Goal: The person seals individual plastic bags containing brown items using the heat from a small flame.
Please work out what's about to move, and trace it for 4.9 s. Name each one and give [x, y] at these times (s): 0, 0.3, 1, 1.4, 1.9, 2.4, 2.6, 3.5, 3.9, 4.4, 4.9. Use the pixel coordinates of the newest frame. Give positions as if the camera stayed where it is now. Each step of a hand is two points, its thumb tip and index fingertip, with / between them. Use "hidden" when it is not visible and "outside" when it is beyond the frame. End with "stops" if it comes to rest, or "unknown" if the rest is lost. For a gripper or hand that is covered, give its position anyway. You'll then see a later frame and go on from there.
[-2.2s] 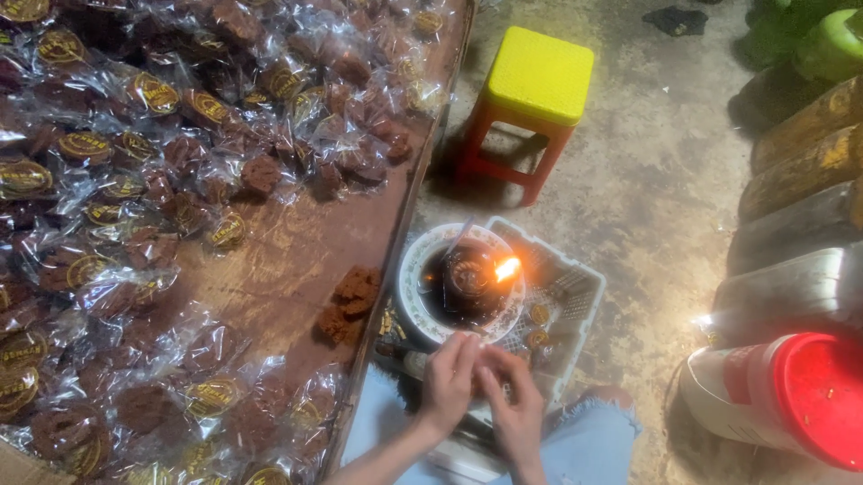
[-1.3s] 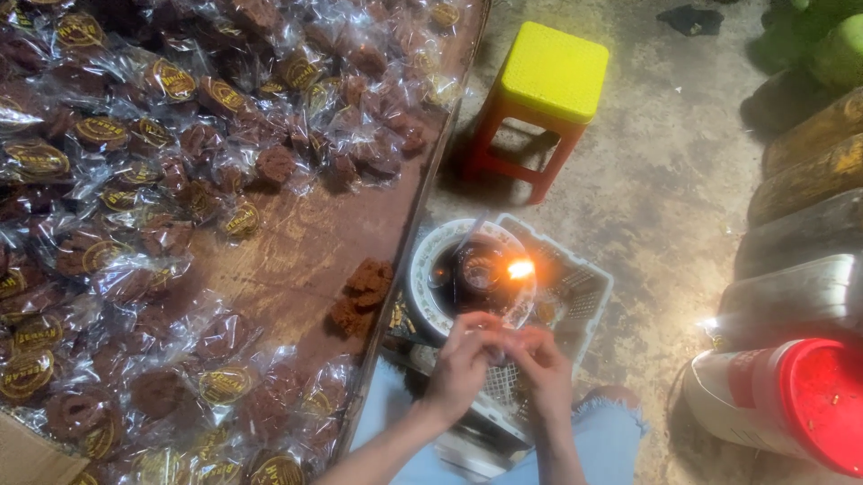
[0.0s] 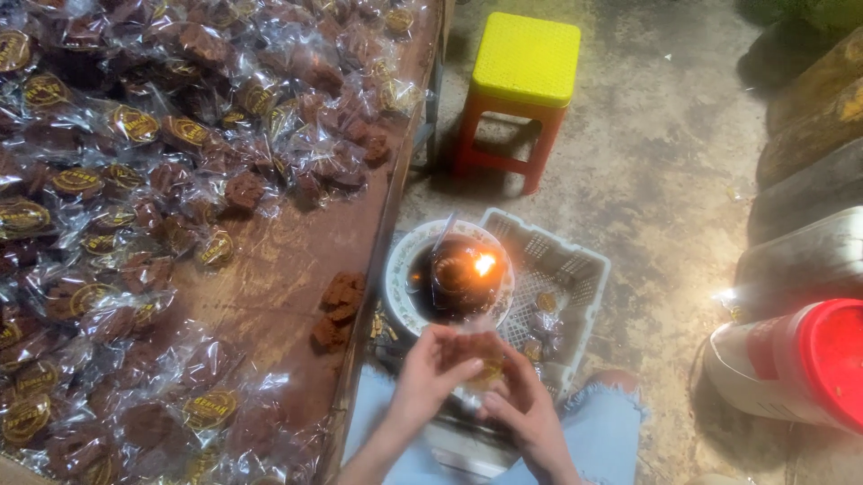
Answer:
clear bag with brown cake and gold label: [479, 361] [481, 359] [442, 378] [453, 351] [463, 338] [485, 374] [532, 362] hidden hidden hidden hidden
clear bag with brown cake and gold label: [209, 410] [209, 410] [209, 410] [209, 410] [209, 410] [209, 410] [209, 410] [260, 351] [461, 349] [468, 368] [448, 370]
left hand: [473, 367]/[463, 341] [472, 370]/[452, 305] [438, 336]/[446, 351] [447, 337]/[426, 295] [465, 361]/[465, 322] [452, 387]/[479, 361] [310, 348]/[302, 319] [277, 355]/[262, 333] [467, 372]/[462, 313] [455, 375]/[489, 341] [433, 329]/[440, 338]
right hand: [485, 398]/[495, 342] [501, 388]/[507, 358] [460, 364]/[469, 351] [463, 328]/[458, 322] [471, 320]/[468, 314] [488, 351]/[498, 350] [547, 354]/[553, 348] [489, 385]/[485, 381] [490, 351]/[489, 355] [493, 359]/[495, 367] [474, 362]/[471, 353]

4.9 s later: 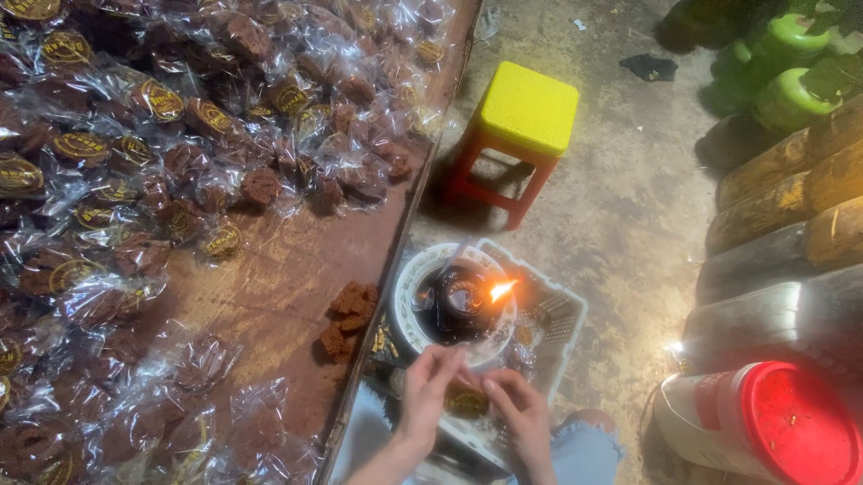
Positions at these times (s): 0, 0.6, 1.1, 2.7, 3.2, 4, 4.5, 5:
clear bag with brown cake and gold label: [467, 395] [457, 389] [482, 363] hidden hidden hidden hidden hidden
clear bag with brown cake and gold label: hidden hidden hidden hidden hidden [368, 275] [382, 287] [485, 428]
left hand: [459, 353]/[463, 362] [448, 349]/[445, 333] [486, 387]/[482, 345] [256, 210]/[237, 182] unknown
right hand: [488, 389]/[484, 379] [449, 396]/[445, 380] [494, 351]/[485, 335] unknown

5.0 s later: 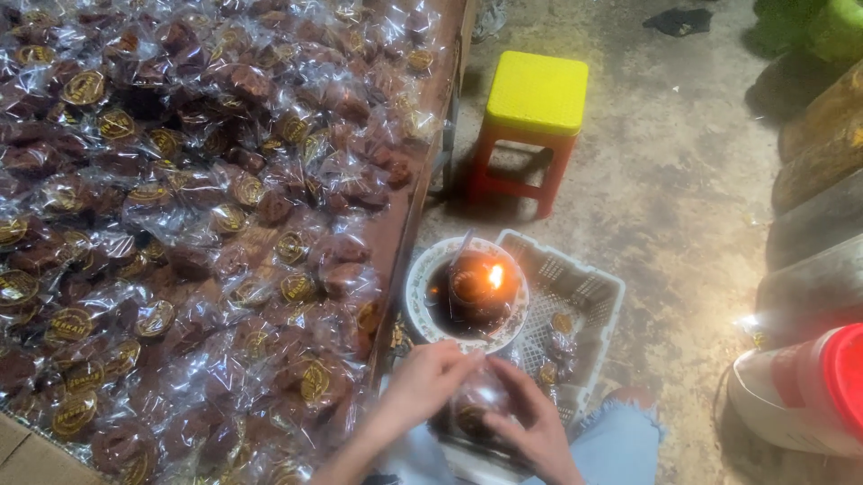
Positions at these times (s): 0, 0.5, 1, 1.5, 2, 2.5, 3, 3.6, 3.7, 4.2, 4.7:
clear bag with brown cake and gold label: [477, 408] [463, 369] [482, 334] [467, 349] [541, 386] hidden hidden hidden hidden hidden hidden
clear bag with brown cake and gold label: [344, 248] [344, 248] [344, 248] [344, 248] [344, 248] [349, 241] [491, 368] [466, 366] [477, 346] [475, 349] [531, 388]
left hand: [477, 355]/[459, 389] [438, 332]/[452, 340] [460, 347]/[455, 318] [463, 370]/[469, 337] [443, 315]/[446, 289] [357, 233]/[353, 221] [495, 375]/[489, 354] [454, 330]/[455, 304] [461, 325]/[451, 297] [459, 347]/[465, 336] [481, 372]/[509, 328]
right hand: [482, 421]/[491, 361] [491, 359]/[501, 343] [486, 325]/[478, 323] [478, 346]/[477, 344] [560, 385]/[557, 394] [543, 418]/[563, 434] [504, 368]/[497, 357] [463, 355]/[455, 362] [482, 331]/[475, 328] [473, 350]/[482, 358] [543, 371]/[552, 377]

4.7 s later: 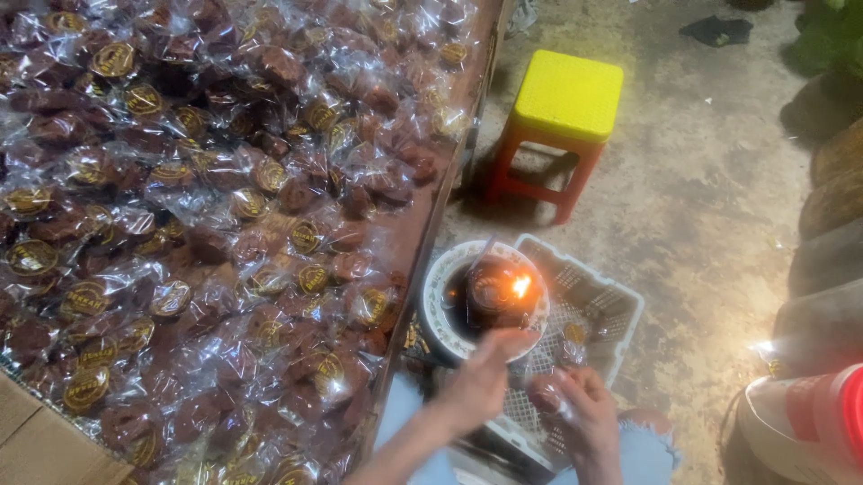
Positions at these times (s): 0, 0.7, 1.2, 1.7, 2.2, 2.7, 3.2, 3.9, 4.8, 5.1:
clear bag with brown cake and gold label: [352, 267] [374, 258] [525, 390] [500, 380] [492, 394] [515, 331] [531, 371] [602, 415] hidden hidden
clear bag with brown cake and gold label: [348, 236] [348, 236] [348, 236] [348, 236] [348, 236] [348, 236] [348, 236] [388, 294] [490, 381] [478, 378]
left hand: [503, 375]/[539, 334] [374, 239]/[384, 235] [519, 375]/[533, 345] [498, 349]/[493, 352] [496, 354]/[498, 355] [507, 345]/[513, 329] [514, 373]/[526, 369] [398, 302]/[386, 270] [506, 354]/[527, 367] [499, 348]/[506, 368]
right hand: [564, 378]/[573, 385] [547, 416]/[543, 407] [548, 395]/[526, 375] [549, 405]/[560, 389] [497, 408]/[492, 395] [526, 321]/[519, 318] [536, 375]/[546, 392] [610, 406]/[605, 392] [544, 364]/[534, 366] [520, 376]/[522, 362]

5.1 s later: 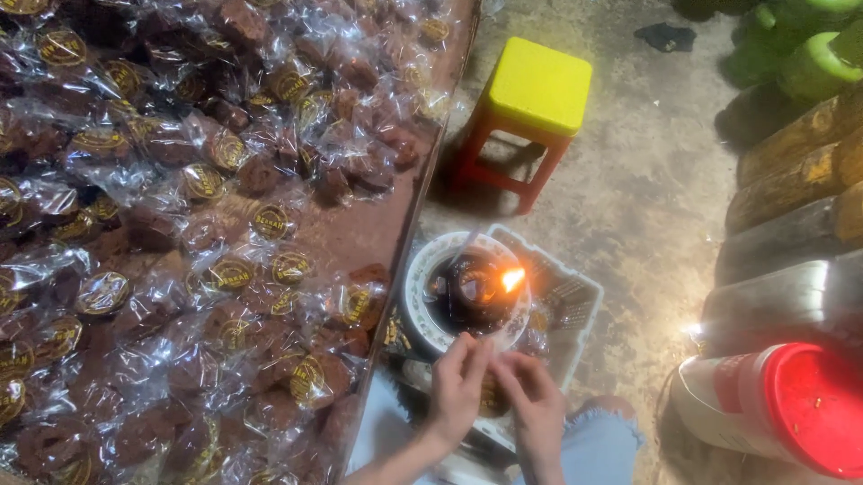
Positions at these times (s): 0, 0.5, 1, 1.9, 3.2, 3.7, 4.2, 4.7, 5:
clear bag with brown cake and gold label: [491, 388] [481, 393] [503, 328] [577, 373] hidden hidden hidden hidden hidden
clear bag with brown cake and gold label: [352, 304] [352, 304] [352, 304] [355, 301] [496, 385] [494, 392] [514, 335] [534, 365] [566, 385]
left hand: [488, 347]/[494, 367] [487, 347]/[486, 327] [502, 348]/[492, 309] [355, 288]/[303, 279] [495, 341]/[500, 356] [498, 344]/[494, 368] [523, 356]/[516, 324] [521, 374]/[525, 375] [415, 319]/[415, 276]
right hand: [500, 373]/[501, 358] [475, 384]/[467, 375] [514, 314]/[530, 307] [596, 382]/[596, 392] [510, 389]/[525, 360] [493, 388]/[491, 370] [527, 308]/[522, 305] [549, 345]/[558, 324] [578, 372]/[578, 372]

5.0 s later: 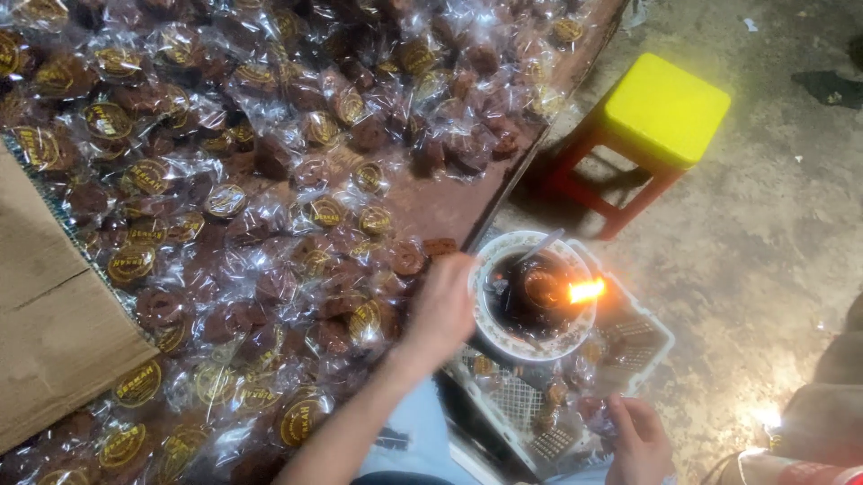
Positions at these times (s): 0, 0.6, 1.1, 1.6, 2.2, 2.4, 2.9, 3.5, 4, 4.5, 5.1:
clear bag with brown cake and gold label: [406, 256] [530, 309] [560, 375] [529, 372] [565, 340] [560, 346] [580, 385] [582, 427] hidden hidden hidden
clear bag with brown cake and gold label: [375, 220] [375, 220] [375, 220] [375, 220] [375, 220] [375, 220] [375, 220] [368, 223] [564, 397] [563, 401] [554, 350]
left hand: [469, 295]/[480, 255] [527, 297]/[531, 292] [568, 368]/[575, 363] [555, 341]/[541, 356] [567, 351]/[560, 322] [564, 367]/[562, 335] [571, 395]/[574, 385] [388, 232]/[375, 187] [565, 419]/[575, 397] [567, 344]/[570, 359] [578, 335]/[568, 324]
right hand: [618, 403]/[618, 404] [579, 398]/[571, 385] [574, 373]/[568, 363] [525, 376]/[524, 360] [586, 323]/[587, 324] [579, 332]/[589, 338] [624, 364]/[602, 358] [599, 427]/[600, 416] [558, 415]/[555, 374] [590, 381]/[593, 374] [575, 347]/[573, 335]

